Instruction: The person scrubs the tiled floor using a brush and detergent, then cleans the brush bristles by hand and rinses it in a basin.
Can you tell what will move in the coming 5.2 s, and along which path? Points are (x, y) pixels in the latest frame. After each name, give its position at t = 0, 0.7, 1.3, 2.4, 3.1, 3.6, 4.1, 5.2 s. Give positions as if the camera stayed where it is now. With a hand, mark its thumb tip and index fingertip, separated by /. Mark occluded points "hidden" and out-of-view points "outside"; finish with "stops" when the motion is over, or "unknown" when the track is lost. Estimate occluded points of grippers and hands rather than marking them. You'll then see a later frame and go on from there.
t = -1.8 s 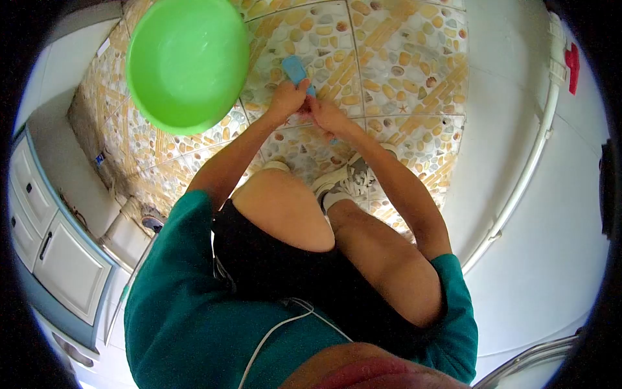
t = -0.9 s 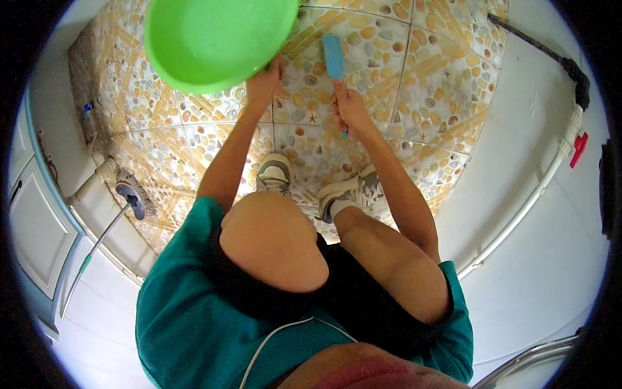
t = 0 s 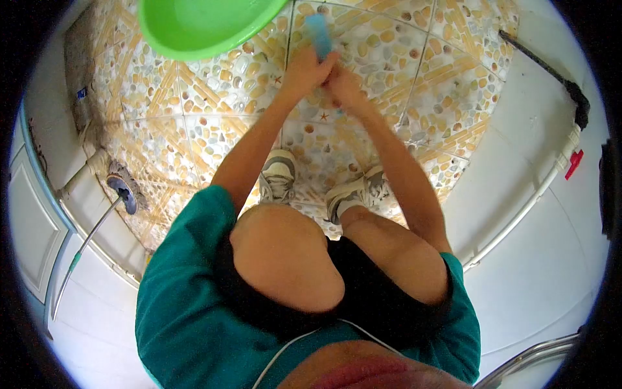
green plastic basin: (209, 15) (209, 15) (209, 15) (209, 15) (209, 15) outside outside outside
blue scrub brush: (321, 43) (301, 71) (341, 104) (274, 72) (250, 71) (222, 81) (215, 79) (210, 93)
left hand: (334, 53)/(318, 66) (311, 78)/(306, 99) (347, 110)/(332, 118) (285, 78)/(287, 95) (260, 72)/(268, 79) (221, 78)/(236, 74) (219, 78)/(230, 74) (214, 92)/(225, 89)
right hand: (323, 61)/(319, 81) (308, 100)/(306, 109) (338, 126)/(328, 140) (286, 89)/(297, 107) (271, 92)/(278, 92) (256, 36)/(249, 27) outside (213, 54)/(216, 44)

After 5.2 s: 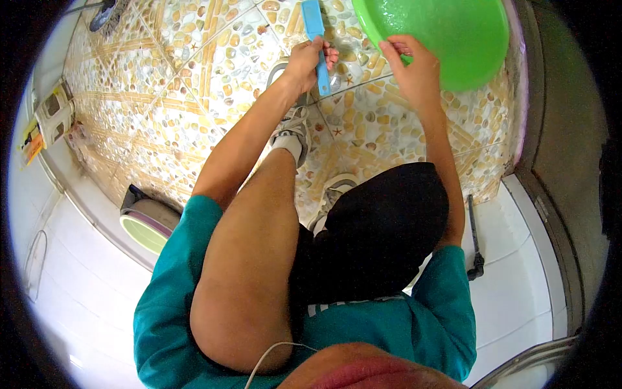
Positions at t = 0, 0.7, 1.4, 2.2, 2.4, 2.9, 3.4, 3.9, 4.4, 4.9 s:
blue scrub brush: (316, 33) (346, 45) (363, 94) (383, 44) (351, 77) (327, 77) (314, 68) (329, 74) (349, 70) (357, 27)
left hand: (319, 37)/(328, 47) (350, 51)/(360, 60) (365, 101)/(356, 107) (386, 58)/(375, 72) (354, 82)/(346, 93) (334, 85)/(337, 98) (322, 74)/(327, 88) (335, 74)/(338, 91) (352, 82)/(345, 88) (362, 40)/(359, 50)
right hand: (386, 47)/(391, 40) (399, 65)/(409, 60) (351, 114)/(341, 114) (366, 75)/(357, 79) (347, 104)/(341, 105) (332, 110)/(330, 109) (323, 94)/(321, 102) (334, 100)/(330, 102) (348, 103)/(350, 95) (350, 58)/(352, 52)

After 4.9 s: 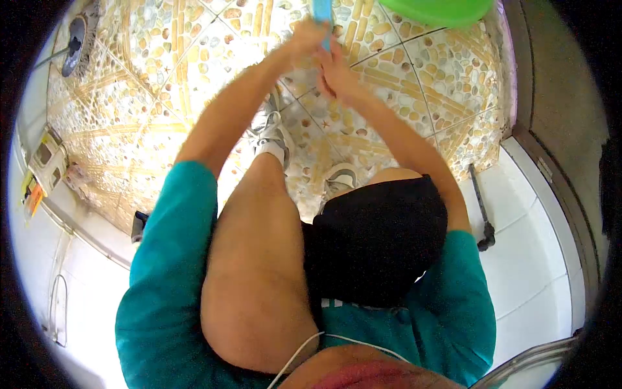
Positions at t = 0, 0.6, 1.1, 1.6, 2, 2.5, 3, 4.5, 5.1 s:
blue scrub brush: (323, 16) (359, 39) (419, 64) (446, 68) (436, 82) (466, 73) (478, 62) (447, 77) (461, 65)
left hand: (331, 28)/(330, 39) (358, 51)/(352, 64) (422, 74)/(407, 82) (439, 74)/(434, 82) (443, 88)/(431, 93) (454, 73)/(446, 70) outside (448, 94)/(432, 92) (456, 77)/(443, 81)
right hand: (321, 50)/(323, 42) (350, 71)/(343, 74) (400, 88)/(389, 93) (439, 96)/(431, 88) (420, 101)/(420, 93) (454, 92)/(440, 101) (465, 80)/(453, 88) (434, 95)/(430, 87) (444, 83)/(435, 74)

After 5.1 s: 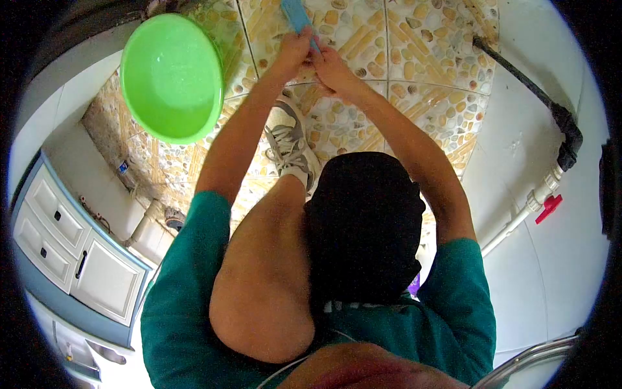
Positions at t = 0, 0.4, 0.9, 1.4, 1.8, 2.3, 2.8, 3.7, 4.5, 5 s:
green plastic basin: (172, 79) (172, 79) (172, 79) (175, 84) (219, 61) (313, 16) (321, 7) (354, 5) (290, 7) outside
blue scrub brush: (298, 20) (293, 41) (390, 62) (293, 35) (326, 29) (421, 52) (426, 36) (454, 49) (431, 59) (457, 63)
left hand: (313, 31)/(320, 46) (309, 50)/(311, 64) (389, 75)/(376, 77) (233, 88)/(214, 80) (289, 72)/(273, 55) (387, 75)/(376, 51) (287, 37)/(273, 18) (350, 23)/(339, 3) (221, 35)/(205, 30) (428, 96)/(417, 91)
right hand: (313, 54)/(307, 56) (309, 84)/(304, 84) (371, 91)/(364, 98) (299, 69)/(307, 85) (329, 67)/(333, 86) (415, 82)/(408, 98) (404, 59)/(403, 73) (424, 53)/(414, 61) (423, 87)/(413, 94) (439, 87)/(424, 92)

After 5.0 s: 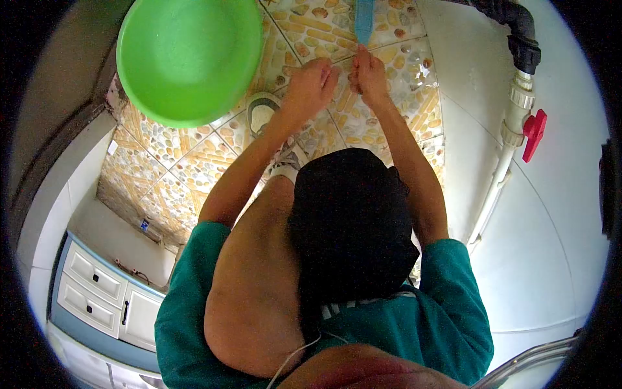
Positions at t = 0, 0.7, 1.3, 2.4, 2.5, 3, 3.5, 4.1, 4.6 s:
green plastic basin: (190, 54) (190, 54) (190, 54) (151, 95) (151, 102) (147, 117) stops
blue scrub brush: (363, 21) (318, 16) (271, 28) (236, 39) (250, 27) (234, 65) (215, 65) (246, 63) (261, 58)
left hand: (338, 73)/(329, 73) (327, 36)/(328, 49) (274, 35)/(288, 46) (219, 72)/(236, 70) (206, 98)/(220, 93) (251, 67)/(259, 80) (228, 66)/(236, 74) (244, 61)/(251, 65) (265, 63)/(268, 67)
right hand: (357, 55)/(346, 67) (322, 54)/(318, 66) (286, 57)/(280, 57) (253, 58)/(262, 72) (263, 51)/(274, 61) (256, 77)/(269, 87) (232, 78)/(238, 79) (274, 80)/(280, 75) (255, 45)/(264, 35)

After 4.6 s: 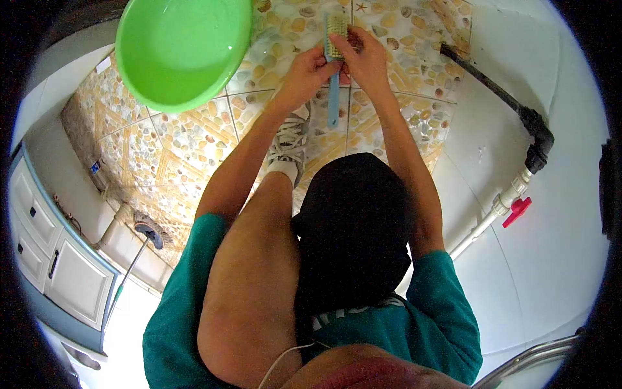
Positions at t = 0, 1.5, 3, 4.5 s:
blue scrub brush: (335, 53) (324, 45) (345, 38) (196, 49)
left hand: (344, 62)/(340, 65) (320, 66)/(316, 70) (337, 58)/(329, 57) (201, 68)/(198, 70)
right hand: (337, 39)/(345, 34) (342, 29)/(348, 40) (348, 59)/(350, 54) (233, 33)/(225, 22)

